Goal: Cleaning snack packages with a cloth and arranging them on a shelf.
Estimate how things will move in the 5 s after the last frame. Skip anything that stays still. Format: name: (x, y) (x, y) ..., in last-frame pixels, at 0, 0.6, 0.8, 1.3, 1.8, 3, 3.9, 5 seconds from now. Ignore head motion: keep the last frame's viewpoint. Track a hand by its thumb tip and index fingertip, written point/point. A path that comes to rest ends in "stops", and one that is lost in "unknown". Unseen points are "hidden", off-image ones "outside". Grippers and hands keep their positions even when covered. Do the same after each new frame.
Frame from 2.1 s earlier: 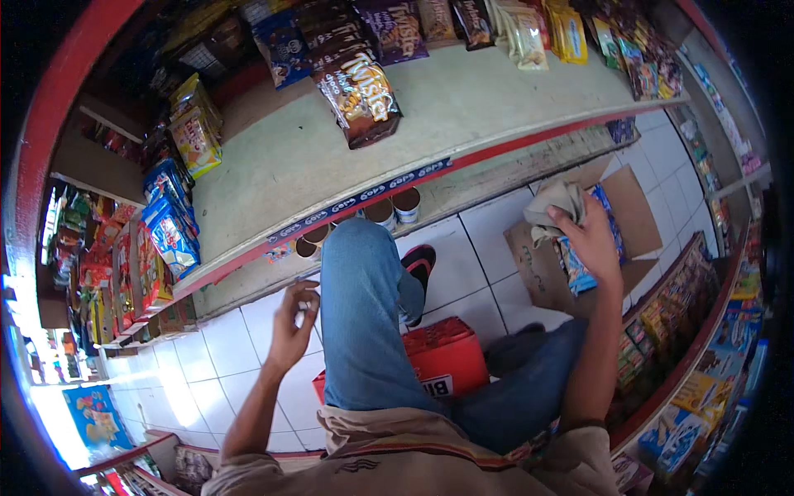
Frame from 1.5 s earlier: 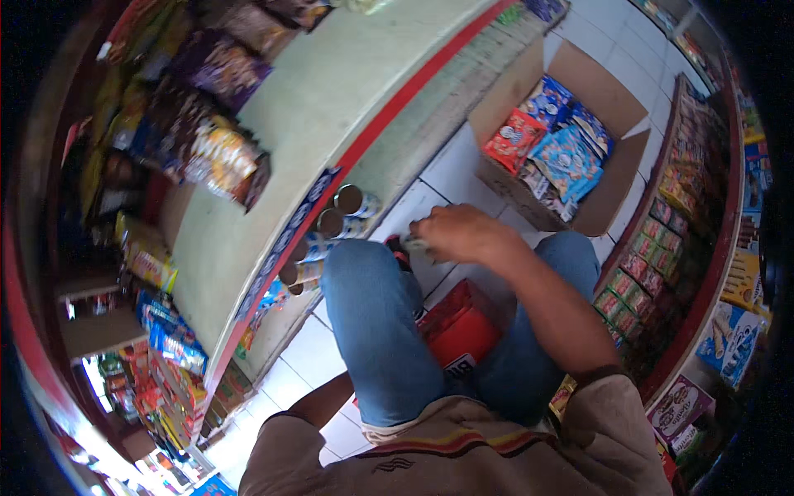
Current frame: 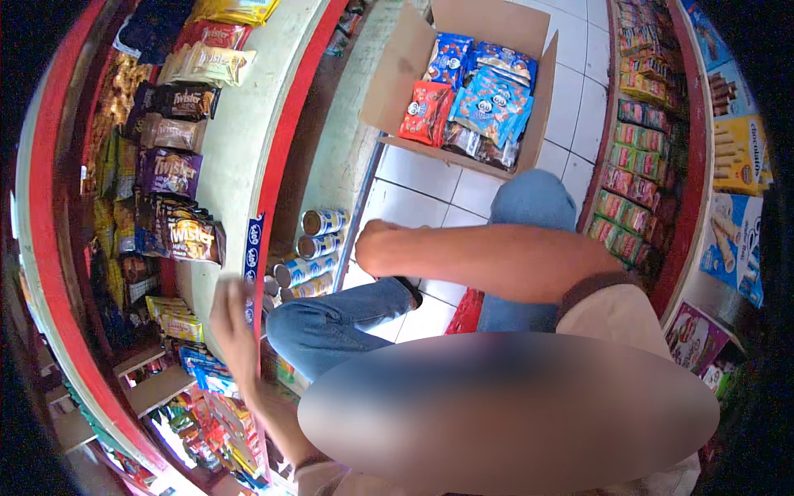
grey-green cleaning cloth: hidden (404, 227) (406, 233) (399, 228) (408, 213) (338, 239) (343, 180) (313, 189)
blue Hello Panda snack packet: (449, 58) (449, 58) (449, 58) (441, 60) (425, 53) (269, 214) (293, 198) (257, 201)
left hand: (237, 290)/(250, 292) (435, 131)/(406, 99) (451, 104)/(418, 83) (445, 93)/(422, 66) (426, 65)/(413, 68) (230, 204)/(259, 184) (253, 193)/(278, 179) (229, 201)/(245, 177)
right hand: (388, 261)/(377, 261) (372, 265)/(369, 253) (330, 252)/(331, 238) (345, 241)/(354, 232) (377, 235)/(378, 224) (295, 232)/(301, 215) (299, 156)/(314, 151) (336, 202)/(314, 200)

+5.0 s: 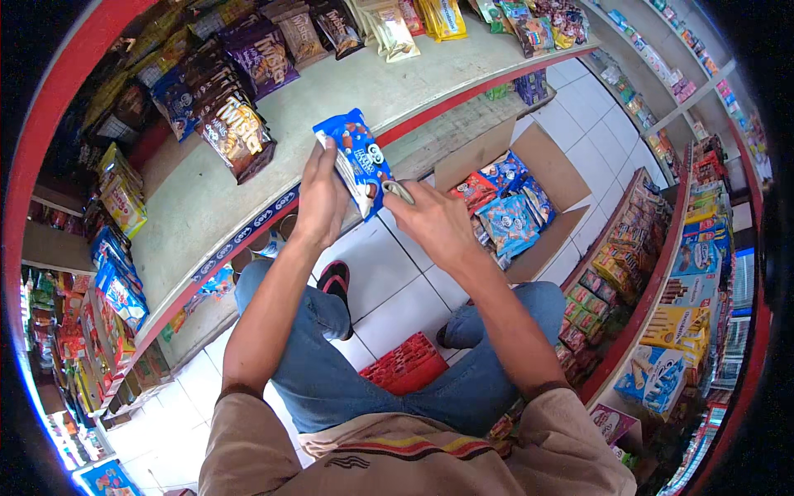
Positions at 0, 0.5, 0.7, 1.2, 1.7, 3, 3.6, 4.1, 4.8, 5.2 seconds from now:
grey-green cleaning cloth: (398, 192) (471, 143) (399, 166) (408, 159) (413, 158) (393, 175) (431, 171) (401, 175) (376, 189) (407, 162)
blue Hello Panda snack packet: (356, 161) (373, 174) (380, 195) (379, 187) (383, 193) (346, 154) (345, 160) (363, 166) (364, 161) (389, 235)
left hand: (336, 138)/(353, 133) (341, 144)/(365, 146) (358, 162)/(380, 153) (351, 152)/(377, 147) (359, 152)/(387, 147) (305, 134)/(322, 112) (288, 138)/(309, 116) (332, 150)/(358, 141) (334, 148)/(365, 131) (369, 180)/(395, 188)
right hand: (403, 215)/(396, 201) (454, 162)/(470, 128) (411, 203)/(382, 157) (418, 198)/(387, 151) (411, 204)/(392, 145) (383, 239)/(357, 188) (422, 174)/(415, 167) (388, 211)/(400, 157) (353, 259)/(359, 177) (377, 217)/(389, 144)

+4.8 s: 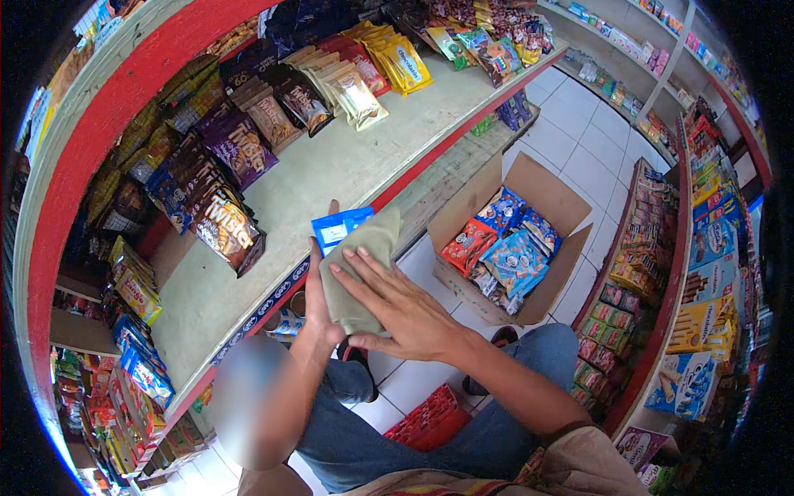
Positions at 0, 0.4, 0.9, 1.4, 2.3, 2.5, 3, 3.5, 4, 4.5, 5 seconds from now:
grey-green cleaning cloth: (360, 273) (386, 239) (373, 261) (353, 274) (378, 281) (423, 254) (401, 250) (396, 261) (397, 273) (387, 268) (392, 265)
blue Hello Panda snack packet: (347, 242) (387, 307) (364, 271) (336, 251) (330, 246) (350, 246) (309, 253) (210, 281) (160, 216) (171, 202) (173, 199)
left hand: (315, 236)/(344, 211) (357, 258)/(387, 259) (338, 247)/(372, 239) (322, 247)/(352, 225) (317, 242)/(349, 237) (315, 249)/(334, 238) (274, 265)/(284, 252) (221, 301)/(206, 287) (168, 240)/(161, 225) (179, 215)/(163, 196) (169, 217)/(155, 203)
right hand: (349, 342)/(341, 264) (366, 298)/(365, 225) (358, 319)/(358, 240) (363, 326)/(334, 271) (376, 295)/(362, 251) (383, 261)/(385, 225) (365, 260)/(368, 235) (376, 267)/(383, 244) (383, 290)/(390, 263) (378, 291)/(385, 272) (387, 283)/(395, 264)

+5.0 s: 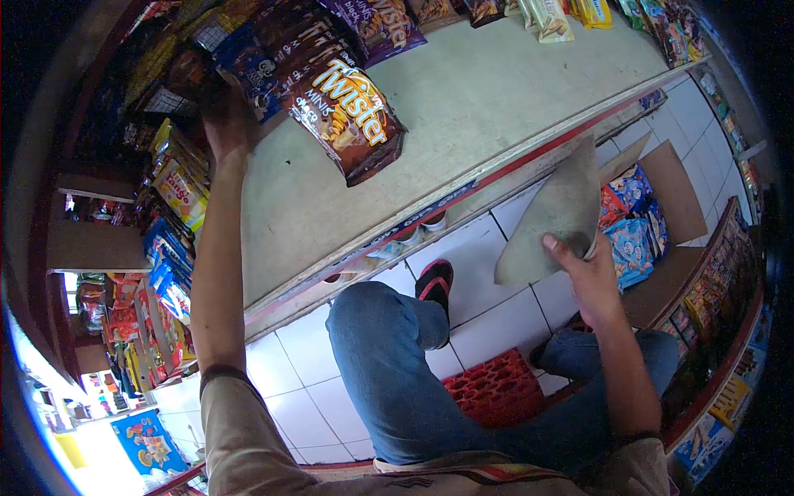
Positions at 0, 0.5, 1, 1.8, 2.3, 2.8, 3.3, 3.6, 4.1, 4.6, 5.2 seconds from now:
grey-green cleaning cloth: (556, 218) (698, 193) (737, 228) (730, 222) (646, 182) (593, 199) (603, 163) (580, 176) (604, 159) (586, 159) (574, 183)
blue Hello Panda snack packet: (630, 187) (630, 187) (632, 185) (621, 160) (597, 161) (541, 159) (519, 149) (528, 154) (560, 195) (556, 224) (551, 248)
left hand: (242, 93)/(225, 76) (514, 144)/(512, 106) (626, 221)/(624, 204) (612, 171)/(606, 167) (590, 176)/(592, 163) (551, 168)/(536, 144) (479, 104)/(507, 109) (510, 132)/(531, 143) (541, 145)/(560, 152) (543, 166)/(562, 166) (536, 164)/(561, 167)
right hand: (549, 240)/(554, 217) (707, 206)/(708, 181) (745, 244)/(750, 241) (739, 241)/(743, 234) (661, 191)/(653, 172) (579, 199)/(569, 173) (612, 169)/(604, 151) (561, 230)/(564, 167) (606, 168)/(605, 128) (576, 189)/(585, 132) (552, 217)/(574, 143)

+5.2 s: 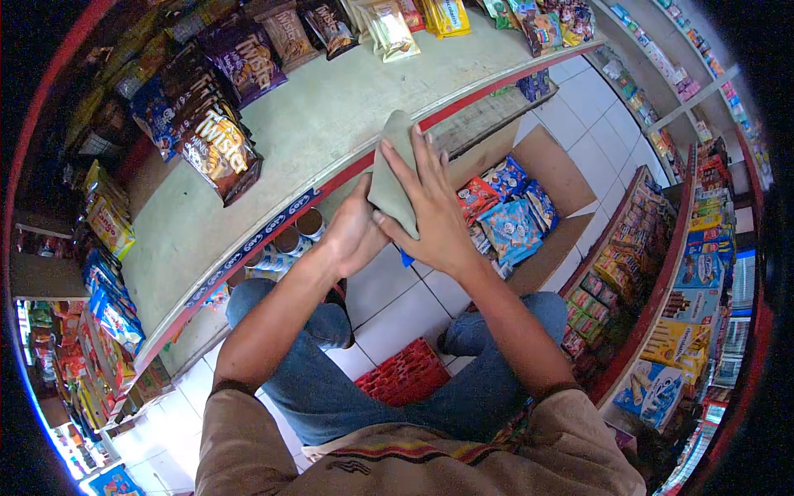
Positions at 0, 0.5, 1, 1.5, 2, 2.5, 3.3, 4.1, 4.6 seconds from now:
grey-green cleaning cloth: (393, 176) (381, 211) (368, 205) (454, 161) (396, 201) (439, 193) (396, 198) (424, 181) (403, 201)
blue Hello Panda snack packet: (397, 236) (345, 146) (380, 158) (371, 164) (352, 161) (367, 165) (378, 163) (396, 195) (400, 199)
left hand: (367, 167)/(401, 166) (300, 120)/(331, 99) (345, 139)/(373, 127) (321, 127)/(350, 110) (313, 131)/(338, 110) (313, 129)/(345, 110) (355, 147)/(399, 155) (374, 155)/(404, 159) (381, 157)/(407, 164)
right hand: (382, 208)/(385, 144) (396, 246)/(370, 204) (378, 251)/(355, 196) (452, 186)/(452, 157) (399, 238)/(382, 198) (446, 175)/(434, 171) (383, 247)/(388, 174) (413, 220)/(422, 151) (407, 228)/(412, 157)

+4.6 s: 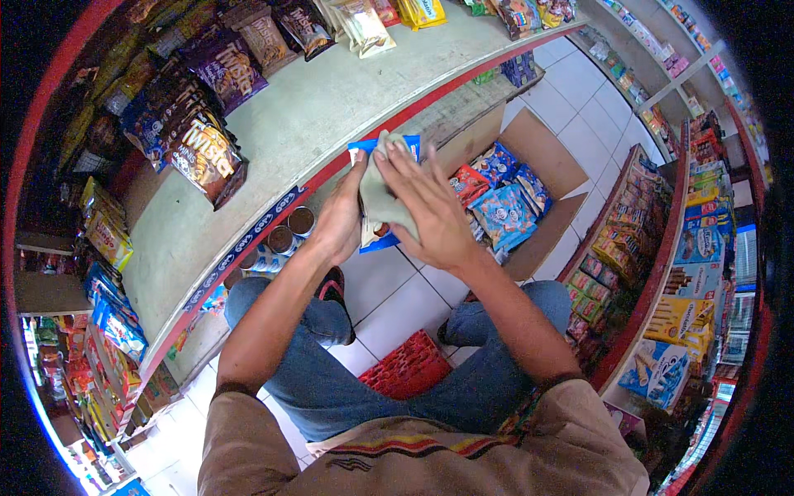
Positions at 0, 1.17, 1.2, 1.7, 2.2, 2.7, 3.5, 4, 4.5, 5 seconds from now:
grey-green cleaning cloth: (385, 192) (385, 208) (385, 207) (383, 206) (379, 211) (428, 175) (445, 154) (421, 179) (431, 169) (436, 179)
blue Hello Panda snack packet: (383, 191) (403, 192) (402, 192) (389, 188) (376, 165) (374, 176) (344, 157) (358, 173) (338, 170) (135, 189)
left hand: (360, 150)/(389, 156) (388, 199)/(390, 172) (387, 200)/(390, 176) (359, 151)/(389, 148) (341, 141)/(370, 129) (342, 138)/(370, 130) (293, 129)/(335, 126) (308, 124)/(347, 111) (346, 206)/(326, 169) (143, 210)/(140, 204)
right hand: (393, 219)/(389, 148) (395, 238)/(371, 179) (397, 237)/(372, 179) (391, 238)/(372, 181) (391, 240)/(370, 181) (419, 190)/(423, 143) (463, 165)/(460, 151) (390, 199)/(391, 181) (407, 187)/(418, 169) (434, 183)/(451, 169)

